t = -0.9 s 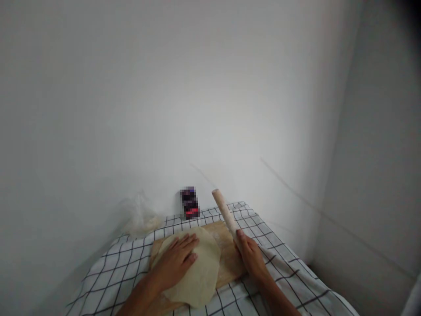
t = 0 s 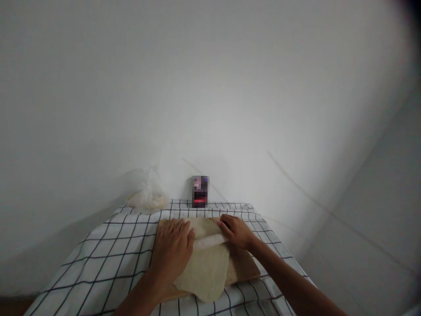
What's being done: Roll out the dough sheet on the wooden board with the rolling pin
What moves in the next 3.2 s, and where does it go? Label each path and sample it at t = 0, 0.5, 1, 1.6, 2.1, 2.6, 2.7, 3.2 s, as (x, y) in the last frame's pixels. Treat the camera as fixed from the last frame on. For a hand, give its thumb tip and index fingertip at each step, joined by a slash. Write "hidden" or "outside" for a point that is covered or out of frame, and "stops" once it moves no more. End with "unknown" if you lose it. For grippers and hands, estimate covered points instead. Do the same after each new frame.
wooden rolling pin: (205, 241) (205, 243) (205, 245) (208, 245) (207, 241) (210, 244) (213, 250) (205, 236)
left hand: (192, 233)/(192, 225) (192, 233)/(192, 222) (194, 238)/(192, 226) (197, 240)/(196, 227) (198, 235)/(195, 224) (203, 240)/(198, 226) (205, 252)/(203, 233) (195, 228)/(192, 222)
right hand: (218, 222)/(222, 230) (222, 224)/(215, 219) (221, 225)/(215, 222) (225, 228)/(218, 223) (220, 221)/(214, 218) (226, 228)/(219, 223) (232, 238)/(224, 231) (217, 214)/(214, 214)

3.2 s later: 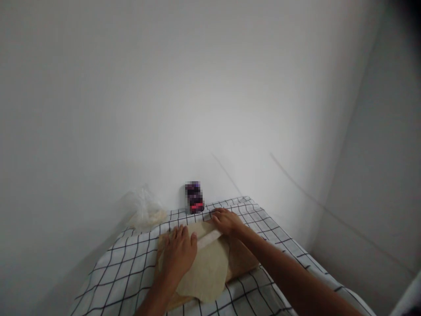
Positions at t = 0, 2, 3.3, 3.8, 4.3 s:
wooden rolling pin: (205, 240) (210, 239) (213, 258) (207, 241) (210, 245)
right hand: (212, 215)/(211, 216) (220, 220)/(219, 221) (231, 250)/(224, 237) (213, 218)/(212, 214) (221, 227)/(217, 224)

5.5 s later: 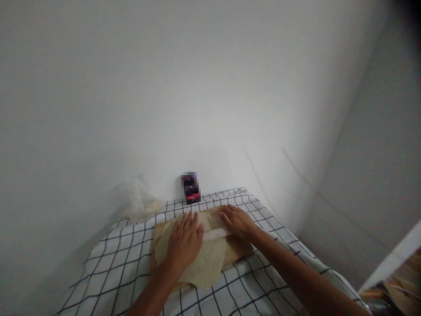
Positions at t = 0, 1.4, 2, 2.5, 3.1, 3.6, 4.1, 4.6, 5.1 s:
wooden rolling pin: (210, 235) (210, 238) (214, 255) (210, 233) (215, 257) (197, 236) (198, 231) (204, 237) (197, 230)
left hand: (201, 227)/(198, 215) (202, 229)/(193, 217) (207, 258)/(202, 234) (202, 224)/(192, 213) (209, 279)/(206, 252) (193, 249)/(192, 234) (190, 238)/(189, 229) (202, 246)/(196, 227) (193, 232)/(185, 223)
right hand: (221, 215)/(219, 216) (219, 218)/(216, 218) (230, 257)/(224, 238) (214, 211)/(214, 213) (237, 255)/(229, 248) (203, 217)/(206, 216) (201, 209)/(199, 212) (216, 219)/(210, 213) (199, 207)/(196, 207)

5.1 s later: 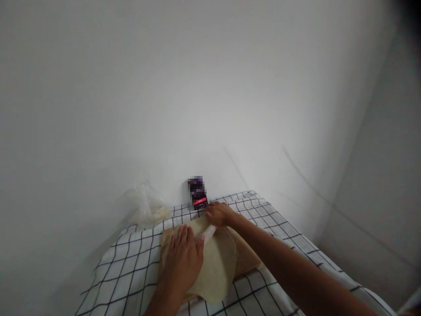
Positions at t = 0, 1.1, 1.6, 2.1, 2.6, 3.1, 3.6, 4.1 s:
wooden rolling pin: (205, 236) (212, 242) (208, 240) (225, 261) (205, 236) (205, 237) (216, 252) (204, 235)
left hand: (201, 239)/(192, 229) (209, 253)/(206, 233) (207, 245)/(200, 229) (227, 297)/(224, 260) (197, 238)/(192, 226) (195, 233)/(190, 224) (210, 269)/(208, 243) (197, 234)/(190, 225)
right hand: (206, 212)/(203, 212) (215, 218)/(212, 214) (217, 218)/(213, 214) (244, 261)/(234, 239) (206, 208)/(207, 211) (211, 211)/(210, 213) (231, 243)/(227, 226) (206, 209)/(207, 213)

